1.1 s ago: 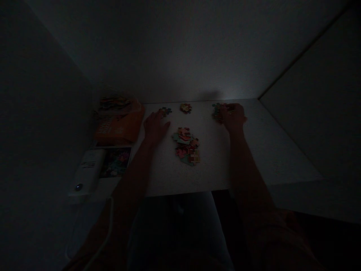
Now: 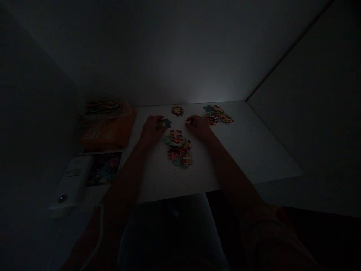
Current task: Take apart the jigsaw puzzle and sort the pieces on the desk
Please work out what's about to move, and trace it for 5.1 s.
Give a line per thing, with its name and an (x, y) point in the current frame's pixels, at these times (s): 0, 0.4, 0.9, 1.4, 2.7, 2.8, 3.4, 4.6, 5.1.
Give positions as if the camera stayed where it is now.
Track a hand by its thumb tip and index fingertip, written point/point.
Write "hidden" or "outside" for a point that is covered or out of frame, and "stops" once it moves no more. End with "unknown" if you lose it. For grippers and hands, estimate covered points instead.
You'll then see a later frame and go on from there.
blue puzzle piece: (166, 123) (175, 128) hidden hidden hidden hidden hidden hidden hidden
green and yellow puzzle piece: (160, 124) (165, 121) (158, 117) (164, 118) (174, 138) stops
pale pink and red puzzle piece: (191, 122) (185, 124) (177, 119) (178, 118) (202, 106) (219, 111) hidden hidden hidden
yellow and brown puzzle piece: (178, 111) (178, 111) (178, 111) (178, 111) (178, 111) (178, 111) (174, 111) (185, 118) (184, 116)
left hand: (165, 128)/(163, 118) (171, 123)/(166, 123) (156, 111)/(157, 118) (162, 115)/(159, 114) (173, 127)/(169, 128) (169, 125)/(167, 127) (159, 116)/(161, 121) (165, 131)/(160, 123) (162, 125)/(161, 111)
right hand: (186, 124)/(186, 122) (177, 126)/(178, 125) (182, 120)/(181, 119) (183, 119)/(185, 115) (207, 107)/(208, 110) (212, 110)/(215, 110) (174, 113)/(179, 110) (187, 120)/(191, 116) (188, 116)/(192, 116)

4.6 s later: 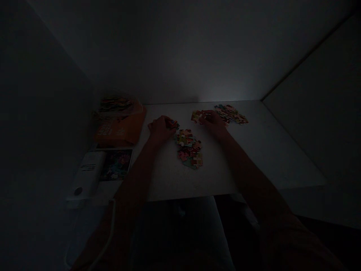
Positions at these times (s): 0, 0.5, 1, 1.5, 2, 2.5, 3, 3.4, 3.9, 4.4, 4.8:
yellow and brown puzzle piece: (197, 117) (197, 115) (190, 119) (176, 112) (175, 111) (187, 122) hidden hidden hidden hidden hidden
yellow patterned puzzle piece: hidden hidden (195, 115) (200, 106) (188, 122) hidden hidden hidden hidden hidden hidden
dark red puzzle piece: hidden hidden hidden hidden hidden hidden (175, 122) (175, 117) (178, 117) (221, 118) (241, 126)
left hand: (174, 129)/(169, 121) (172, 123)/(171, 109) (183, 122)/(180, 126) (170, 113)/(167, 119) (169, 113)/(167, 118) (178, 118)/(177, 121) (184, 121)/(177, 120) (174, 110)/(170, 117) (175, 112)/(175, 116) (182, 121)/(178, 120) (193, 144)/(194, 129)
right hand: (198, 119)/(202, 115) (200, 115)/(202, 115) (195, 117)/(195, 119) (200, 111)/(202, 115) (195, 119)/(195, 123) (192, 121)/(194, 125) (187, 125)/(187, 125) (193, 117)/(195, 121) (194, 122)/(194, 122) (217, 109)/(219, 116) (192, 127)/(194, 126)

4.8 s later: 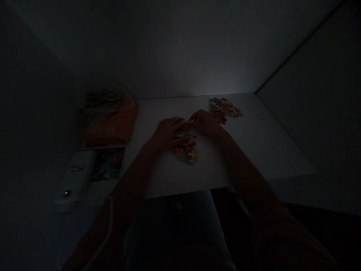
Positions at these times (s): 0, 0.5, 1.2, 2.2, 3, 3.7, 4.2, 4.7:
left hand: (188, 140)/(188, 124) (171, 124)/(165, 113) (185, 136)/(186, 123) (170, 158)/(160, 141) (165, 159)/(157, 143) (155, 156)/(153, 143) (171, 166)/(174, 150) (178, 166)/(177, 148)
right hand: (187, 123)/(189, 121) (210, 115)/(213, 109) (202, 113)/(203, 107) (201, 153)/(199, 140) (209, 150)/(202, 145) (206, 152)/(203, 139) (177, 160)/(179, 144) (184, 157)/(183, 142)

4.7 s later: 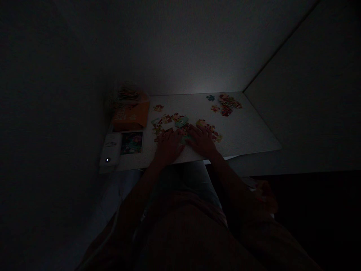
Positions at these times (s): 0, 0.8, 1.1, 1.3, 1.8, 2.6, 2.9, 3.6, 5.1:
mint green puzzle piece: (182, 120) (182, 120) (182, 120) (181, 122) (195, 109) (195, 109) (195, 109) (195, 109) hidden
mint puzzle piece with red tab: hidden hidden (182, 139) (182, 140) (181, 140) (182, 140) (182, 140) (182, 140) (176, 127)
plain green puzzle piece: (185, 139) (191, 144) (198, 138) hidden hidden hidden hidden (196, 138) hidden
left hand: (183, 144)/(182, 133) (186, 146)/(185, 135) (187, 151)/(184, 140) (186, 151)/(179, 136) (187, 150)/(178, 136) (187, 151)/(178, 137) (184, 147)/(174, 133) (174, 130)/(166, 121) (180, 128)/(171, 117)
right hand: (187, 140)/(186, 129) (192, 141)/(192, 129) (199, 135)/(198, 127) (184, 132)/(181, 124) (184, 131)/(180, 122) (189, 129)/(189, 119) (182, 128)/(181, 119) (207, 134)/(209, 125) (190, 138)/(193, 125)

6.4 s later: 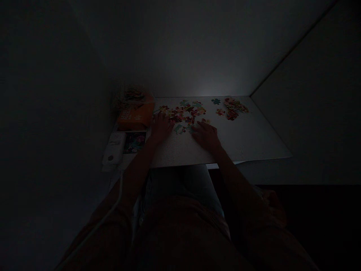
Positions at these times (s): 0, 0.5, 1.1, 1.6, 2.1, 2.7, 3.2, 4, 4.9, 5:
pink and black puzzle piece: hidden (171, 122) (173, 147) stops
pink patterned puzzle piece: hidden hidden hidden hidden (181, 118) (180, 143) (180, 147) stops
left hand: (172, 122)/(169, 119) (172, 124)/(170, 117) (177, 148)/(170, 144) (174, 152)/(168, 146) (174, 153)/(168, 147) (174, 152)/(168, 147) (174, 153)/(168, 147) (173, 152)/(169, 146) (172, 150)/(172, 145) (172, 151)/(171, 144)
right hand: (194, 134)/(192, 127) (194, 133)/(194, 126) (195, 133)/(196, 124) (192, 129)/(195, 123) (178, 118)/(182, 116) (182, 140)/(181, 137) (181, 147)/(178, 142) stops

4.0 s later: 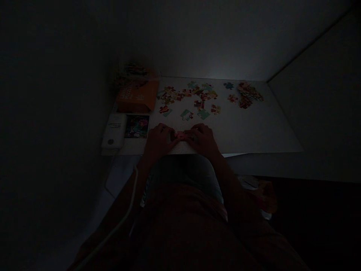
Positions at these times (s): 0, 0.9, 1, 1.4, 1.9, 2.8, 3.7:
left hand: (178, 139)/(173, 133) (177, 137)/(177, 131) (177, 138)/(176, 131) (177, 138)/(175, 131) (177, 138)/(175, 131) (170, 134)/(170, 130) (174, 136)/(172, 131)
right hand: (185, 138)/(185, 132) (186, 136)/(186, 131) (186, 136)/(186, 131) (186, 136)/(186, 130) (186, 136)/(187, 130) (202, 127)/(201, 126) (192, 134)/(191, 131)

